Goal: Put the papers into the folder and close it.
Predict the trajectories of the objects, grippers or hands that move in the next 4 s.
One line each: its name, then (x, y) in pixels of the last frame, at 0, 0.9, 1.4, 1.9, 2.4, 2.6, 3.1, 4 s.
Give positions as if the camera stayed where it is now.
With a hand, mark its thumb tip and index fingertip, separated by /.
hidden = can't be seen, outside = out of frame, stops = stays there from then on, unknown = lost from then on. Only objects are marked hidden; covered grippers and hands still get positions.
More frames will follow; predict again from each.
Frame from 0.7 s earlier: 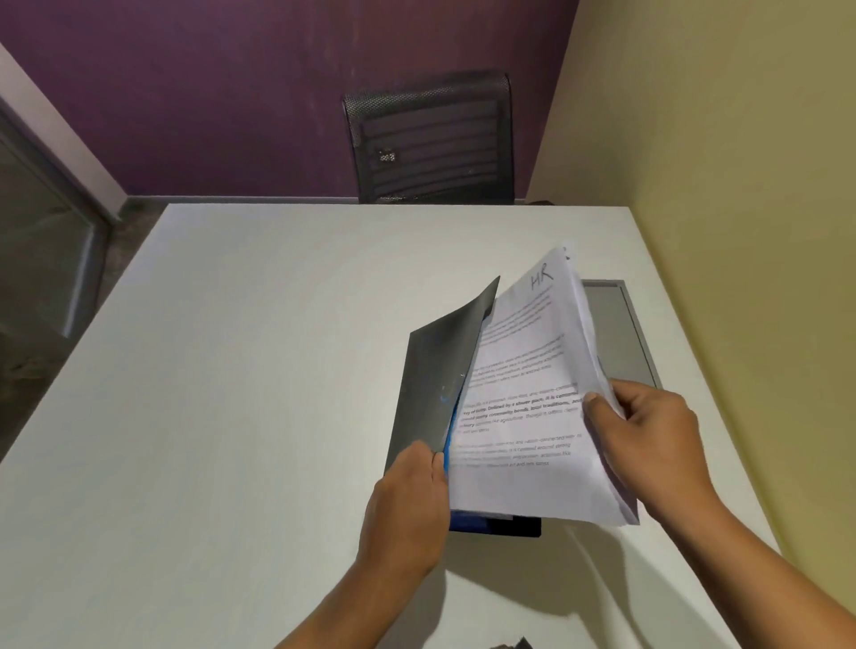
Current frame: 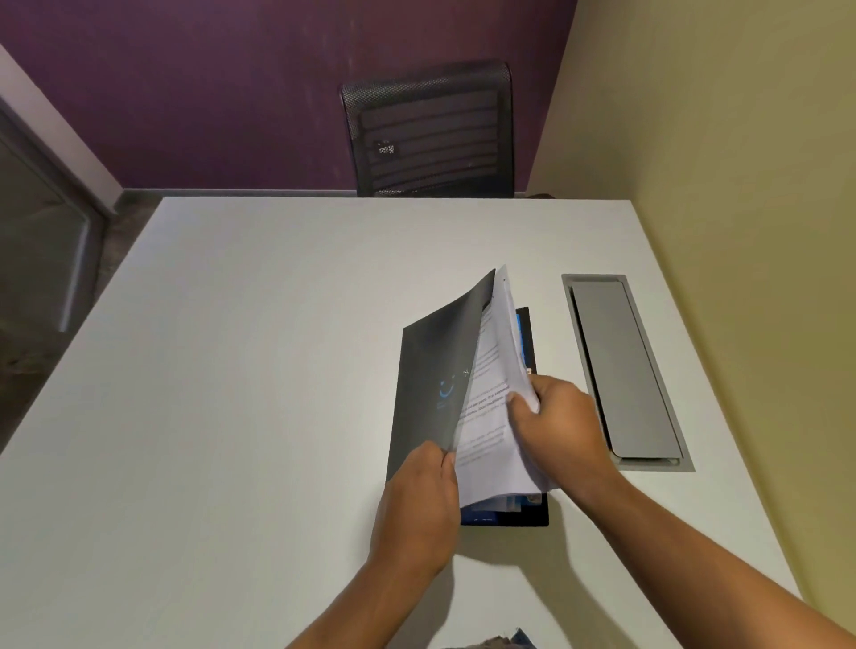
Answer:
left hand: (452, 449)/(449, 475) (479, 448)/(475, 469) (474, 454)/(448, 403) (468, 446)/(420, 394) (472, 439)/(423, 390) (472, 441)/(424, 392) (474, 434)/(424, 391) (415, 506)/(407, 452)
right hand: (514, 390)/(512, 382) (489, 461)/(491, 451) (562, 434)/(554, 438) (512, 394)/(520, 395) (497, 388)/(513, 386) (497, 391)/(513, 389) (495, 392)/(513, 384) (485, 510)/(485, 466)

